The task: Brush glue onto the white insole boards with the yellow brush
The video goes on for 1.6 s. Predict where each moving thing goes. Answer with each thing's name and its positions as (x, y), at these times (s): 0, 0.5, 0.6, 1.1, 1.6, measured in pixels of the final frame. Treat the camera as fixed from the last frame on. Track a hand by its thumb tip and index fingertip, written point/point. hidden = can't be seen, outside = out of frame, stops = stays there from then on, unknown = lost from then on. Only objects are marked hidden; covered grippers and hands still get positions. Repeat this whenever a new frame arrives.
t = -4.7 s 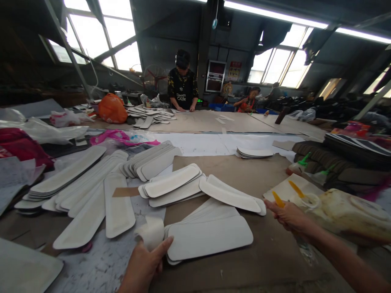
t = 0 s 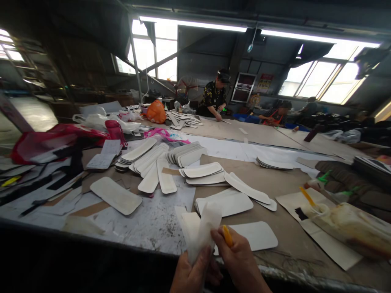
yellow glue brush: (228, 237) (243, 247) (262, 248) (278, 241) (237, 234)
bunch of thin white strips: (191, 234) (190, 243) (191, 244) (192, 247) (200, 228)
thin translucent white strip: (208, 230) (220, 238) (225, 244) (262, 241) (236, 237)
left hand: (211, 245)/(217, 269) (218, 258)/(214, 258) (218, 258)/(212, 258) (206, 235)/(202, 244) (213, 230)/(208, 242)
right hand: (213, 230)/(219, 246) (229, 235)/(228, 251) (243, 234)/(239, 240) (261, 235)/(265, 246) (229, 233)/(234, 242)

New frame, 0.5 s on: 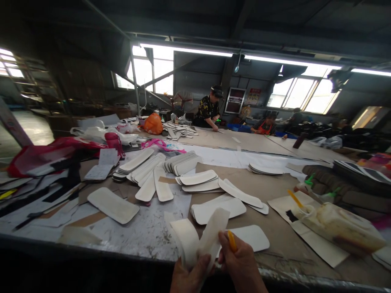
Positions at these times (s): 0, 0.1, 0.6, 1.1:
yellow glue brush: (232, 242) (248, 241) (264, 236) (231, 236)
bunch of thin white strips: (185, 242) (186, 243) (188, 250) (195, 232)
thin translucent white strip: (212, 236) (217, 240) (251, 238) (230, 239)
left hand: (210, 252)/(208, 257) (210, 253)/(206, 256) (201, 237)/(198, 247) (207, 233)/(203, 245)
right hand: (220, 231)/(220, 247) (231, 229)/(230, 237) (249, 232)/(254, 243) (223, 236)/(228, 244)

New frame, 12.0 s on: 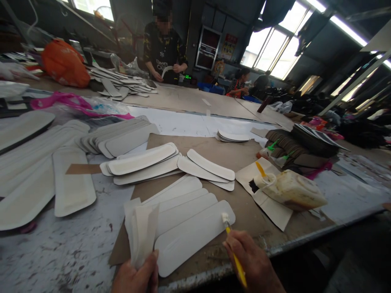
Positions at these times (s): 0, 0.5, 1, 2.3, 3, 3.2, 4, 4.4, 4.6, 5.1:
yellow glue brush: (235, 253) (219, 259) (232, 255) (200, 225) (179, 268) (206, 251) (198, 232) (196, 228) (195, 228) (193, 233)
bunch of thin white strips: hidden hidden (132, 243) hidden hidden outside (132, 271) (135, 264) stops
thin translucent white strip: hidden hidden hidden (177, 226) (165, 284) (197, 266) (197, 233) stops
right hand: (230, 248)/(223, 247) (216, 252)/(211, 254) (213, 241)/(207, 241) (176, 225)/(187, 237) (160, 270)/(174, 285) (188, 252)/(201, 266) (193, 236)/(188, 242) (190, 232)/(186, 237) (188, 234)/(184, 237) (184, 238)/(184, 240)

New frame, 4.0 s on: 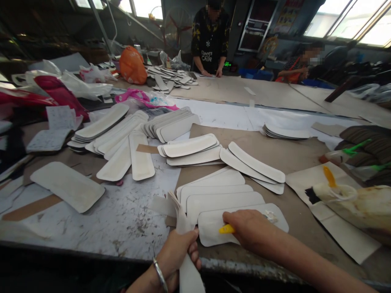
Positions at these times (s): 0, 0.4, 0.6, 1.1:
right hand: (236, 227)/(230, 230) (232, 222)/(227, 225) (230, 223)/(225, 225) (227, 225)/(226, 227)

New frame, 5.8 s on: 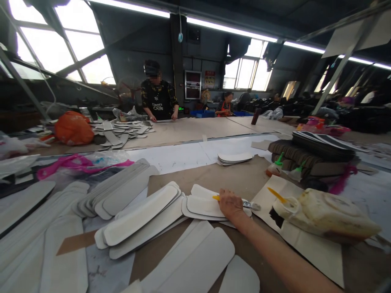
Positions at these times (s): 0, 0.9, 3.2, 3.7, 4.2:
yellow glue brush: (236, 202) (248, 208) (306, 199) (315, 208) (335, 248)
bunch of thin white strips: hidden (193, 222) hidden hidden outside
right hand: (221, 196)/(222, 195) (235, 199)/(233, 199) (297, 192)/(299, 202) (298, 204)/(303, 210) (333, 225)/(335, 237)

